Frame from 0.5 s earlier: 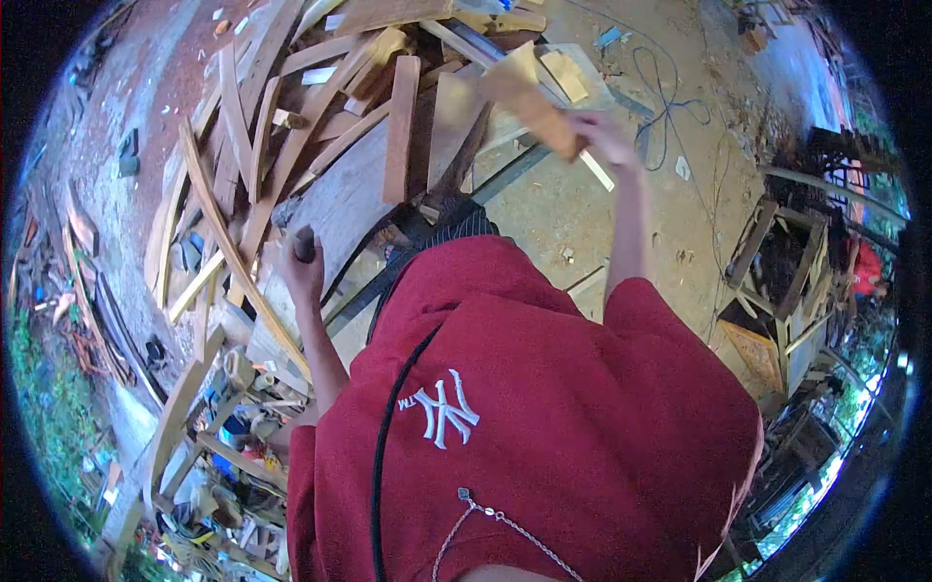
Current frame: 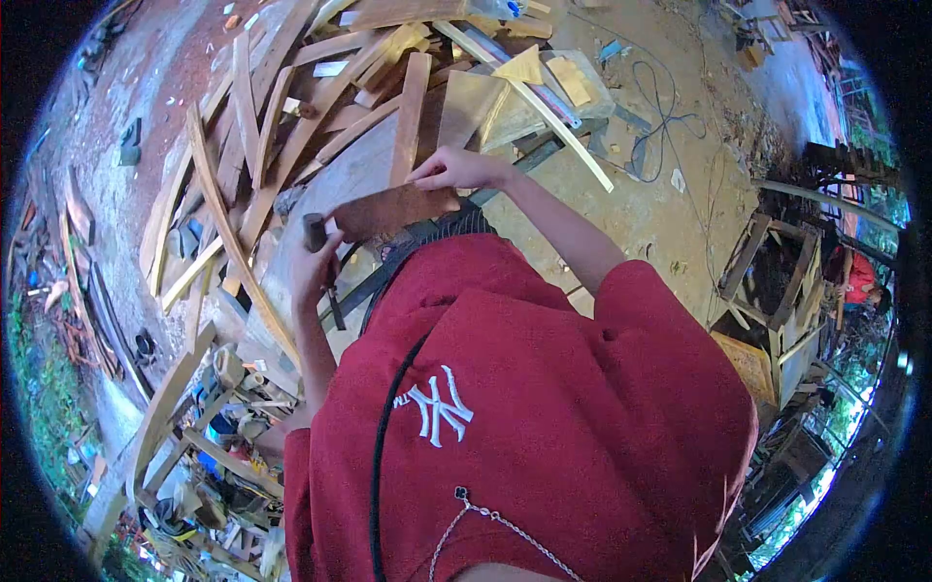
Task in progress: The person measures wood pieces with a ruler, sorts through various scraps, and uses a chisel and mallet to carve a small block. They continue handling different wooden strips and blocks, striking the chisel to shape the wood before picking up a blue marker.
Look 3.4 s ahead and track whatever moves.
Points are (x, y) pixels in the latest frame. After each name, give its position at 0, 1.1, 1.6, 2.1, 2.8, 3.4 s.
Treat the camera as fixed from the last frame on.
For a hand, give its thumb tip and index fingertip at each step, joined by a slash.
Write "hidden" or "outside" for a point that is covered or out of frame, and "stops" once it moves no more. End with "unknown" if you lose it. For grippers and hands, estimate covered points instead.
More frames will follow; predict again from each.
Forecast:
flat brown wood piece: (393, 211) (528, 103) (570, 67) (561, 68) stops
chisel with dark handle: (319, 247) (466, 101) (384, 132) (332, 230) (308, 213) (290, 177)
blue marker: hidden outside outside outside outside (473, 71)
small light wood block: hidden (570, 106) (601, 82) (567, 40) (524, 68) (475, 105)
left hand: (341, 230)/(335, 222) (498, 104)/(480, 117) (408, 127)/(394, 121) (347, 223)/(345, 210) (331, 214)/(307, 194) (303, 174)/(297, 155)
right hand: (417, 189)/(408, 185) (578, 100)/(561, 96) (608, 80)/(602, 82) (572, 37)/(575, 31) (508, 1)/(525, 7) (485, 90)/(475, 93)

